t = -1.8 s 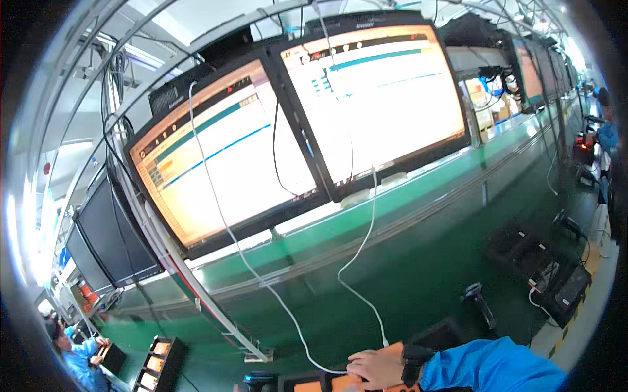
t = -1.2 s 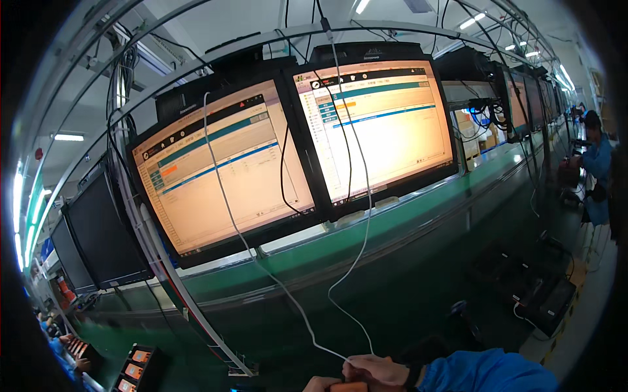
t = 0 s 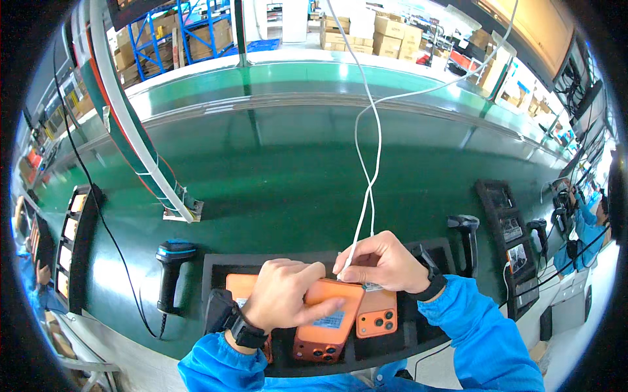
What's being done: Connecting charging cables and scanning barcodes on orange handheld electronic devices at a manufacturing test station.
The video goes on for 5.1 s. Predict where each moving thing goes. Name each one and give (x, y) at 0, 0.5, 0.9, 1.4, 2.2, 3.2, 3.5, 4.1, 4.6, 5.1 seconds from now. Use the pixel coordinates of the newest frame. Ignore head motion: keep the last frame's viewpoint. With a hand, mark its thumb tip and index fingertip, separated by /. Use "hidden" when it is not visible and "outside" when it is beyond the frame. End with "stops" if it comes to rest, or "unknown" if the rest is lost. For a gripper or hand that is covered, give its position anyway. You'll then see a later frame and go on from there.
orange smartphone: (327, 321) (326, 323) (318, 294) (311, 289) (298, 271) stops
orange smartphone: (377, 308) (377, 308) (377, 308) (377, 308) (378, 271) (405, 248) (385, 250) (378, 243) (383, 244) (387, 249)
white charging cable: (379, 132) (370, 132) (346, 56) stops
white charging cable: (392, 97) (392, 97) (392, 97) (392, 97) (392, 97) (408, 93) (511, 231) (533, 195) (557, 228) (529, 163)
left hand: (343, 302)/(310, 288) (344, 301)/(313, 288) (311, 264)/(291, 255) (300, 256)/(281, 249) (299, 248)/(280, 242) (363, 297)/(338, 241) (359, 298)/(339, 245) (356, 296)/(330, 245) (355, 290)/(329, 240) (354, 289)/(329, 239)
right hand: (341, 279)/(334, 270) (340, 283)/(331, 278) (367, 230)/(368, 232) (359, 240)/(360, 245) (350, 239)/(355, 241) (433, 191)/(408, 203) (442, 183)/(430, 194) (418, 192)/(398, 192) (409, 192)/(396, 195) (391, 202)/(402, 212)

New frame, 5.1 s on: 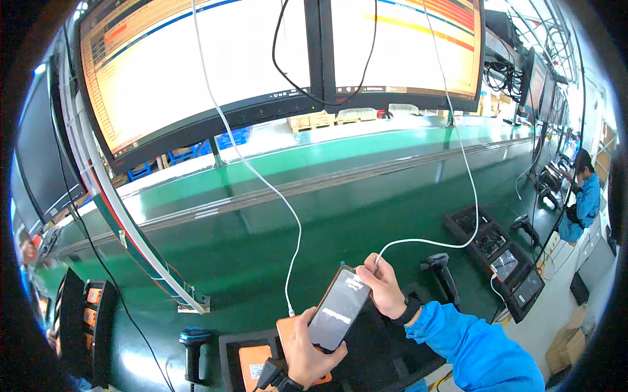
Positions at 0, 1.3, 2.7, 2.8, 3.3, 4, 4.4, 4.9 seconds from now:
orange smartphone: (338, 309) (352, 303) (350, 293) (350, 294) (345, 300) (340, 309) (346, 308) (348, 301)
white charging cable: (473, 186) (480, 246) (407, 230) (407, 231) (436, 245) (485, 201) (487, 174) (452, 170)
left hand: (344, 342)/(312, 309) (352, 336)/(325, 304) (345, 331)/(323, 298) (345, 331)/(323, 298) (344, 335)/(320, 301) (349, 340)/(319, 310) (356, 342)/(330, 320) (353, 344)/(327, 324)
right hand: (358, 268)/(370, 272) (376, 264)/(378, 264) (382, 250)/(379, 241) (381, 257)/(381, 242) (373, 259)/(372, 248) (359, 267)/(369, 273) (374, 275)/(375, 270) (370, 292)/(345, 275)

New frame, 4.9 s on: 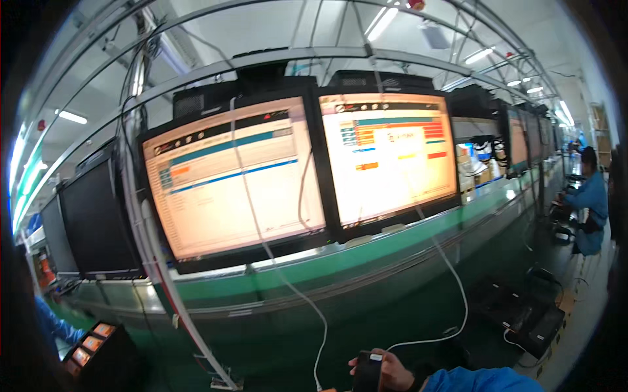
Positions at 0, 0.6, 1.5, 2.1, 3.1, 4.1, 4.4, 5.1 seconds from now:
orange smartphone: (367, 375) (365, 389) outside outside outside outside stops
white charging cable: (446, 260) (456, 272) (404, 290) (404, 290) (404, 290) (363, 286) (363, 287) (349, 291)
black and gray barcode scanner: (456, 341) (456, 341) (444, 343) outside (458, 345) (453, 346) stops
left hand: outside outside/(357, 386) outside/(372, 389) outside/(369, 388) outside outside/(336, 391) stops
right hand: (383, 365)/(364, 356) (381, 377)/(369, 368) (452, 350)/(444, 339) outside (453, 349)/(455, 347) (368, 382)/(365, 376) (373, 377)/(373, 372) (373, 384)/(371, 374)

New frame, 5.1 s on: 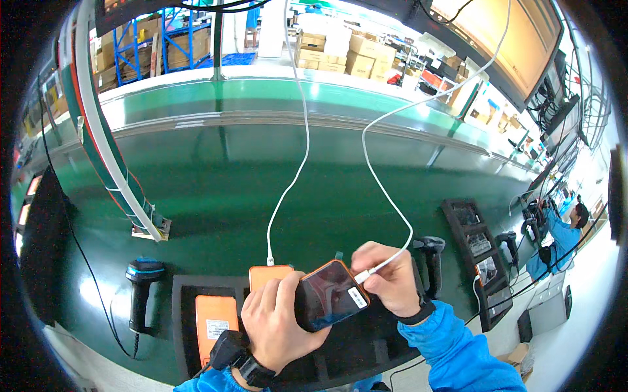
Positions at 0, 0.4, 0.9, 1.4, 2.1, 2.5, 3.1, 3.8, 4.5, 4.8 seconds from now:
orange smartphone: (265, 278) (265, 278) (283, 315) (278, 279) hidden hidden hidden hidden hidden hidden
orange smartphone: (325, 297) (322, 284) (330, 287) (324, 272) hidden hidden hidden hidden hidden hidden
white charging cable: (392, 113) (500, 47) stops
left hand: (321, 316)/(302, 277) (329, 311)/(295, 268) (277, 271)/(270, 264) (275, 247)/(250, 228) (277, 259)/(251, 258) (274, 253)/(252, 255) (271, 248)/(249, 250) (278, 251)/(254, 255) (277, 254)/(255, 256) (273, 256)/(250, 257)
right hand: (359, 286)/(354, 265) (343, 269)/(334, 264) (334, 258)/(335, 254) (327, 249)/(326, 247) (323, 251)/(326, 247) (317, 250)/(327, 249) (313, 248)/(324, 245) (318, 247)/(327, 242) (317, 248)/(328, 244) (315, 254)/(326, 249)

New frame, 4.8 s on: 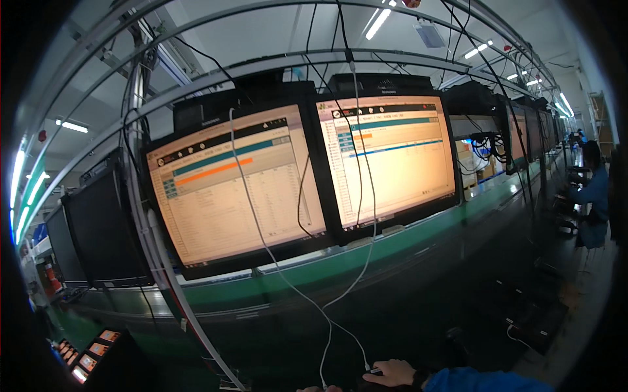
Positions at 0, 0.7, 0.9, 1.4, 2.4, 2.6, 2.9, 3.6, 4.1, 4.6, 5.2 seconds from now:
left hand: (332, 387)/outside (333, 390)/outside (335, 390)/outside (333, 390)/outside outside outside outside outside outside outside outside

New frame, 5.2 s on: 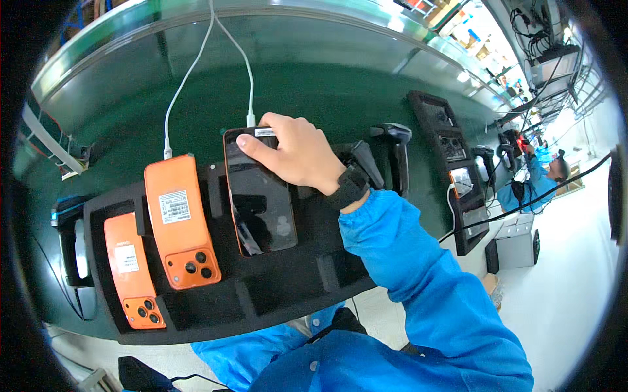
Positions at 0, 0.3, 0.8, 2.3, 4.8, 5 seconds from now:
left hand: outside outside outside (105, 319)/(114, 322) (152, 284)/(147, 278) (146, 294)/(136, 282)
right hand: (242, 144)/(265, 137) (242, 142)/(266, 134) (242, 145)/(264, 136) (237, 144)/(265, 131) outside (163, 341)/(138, 280)

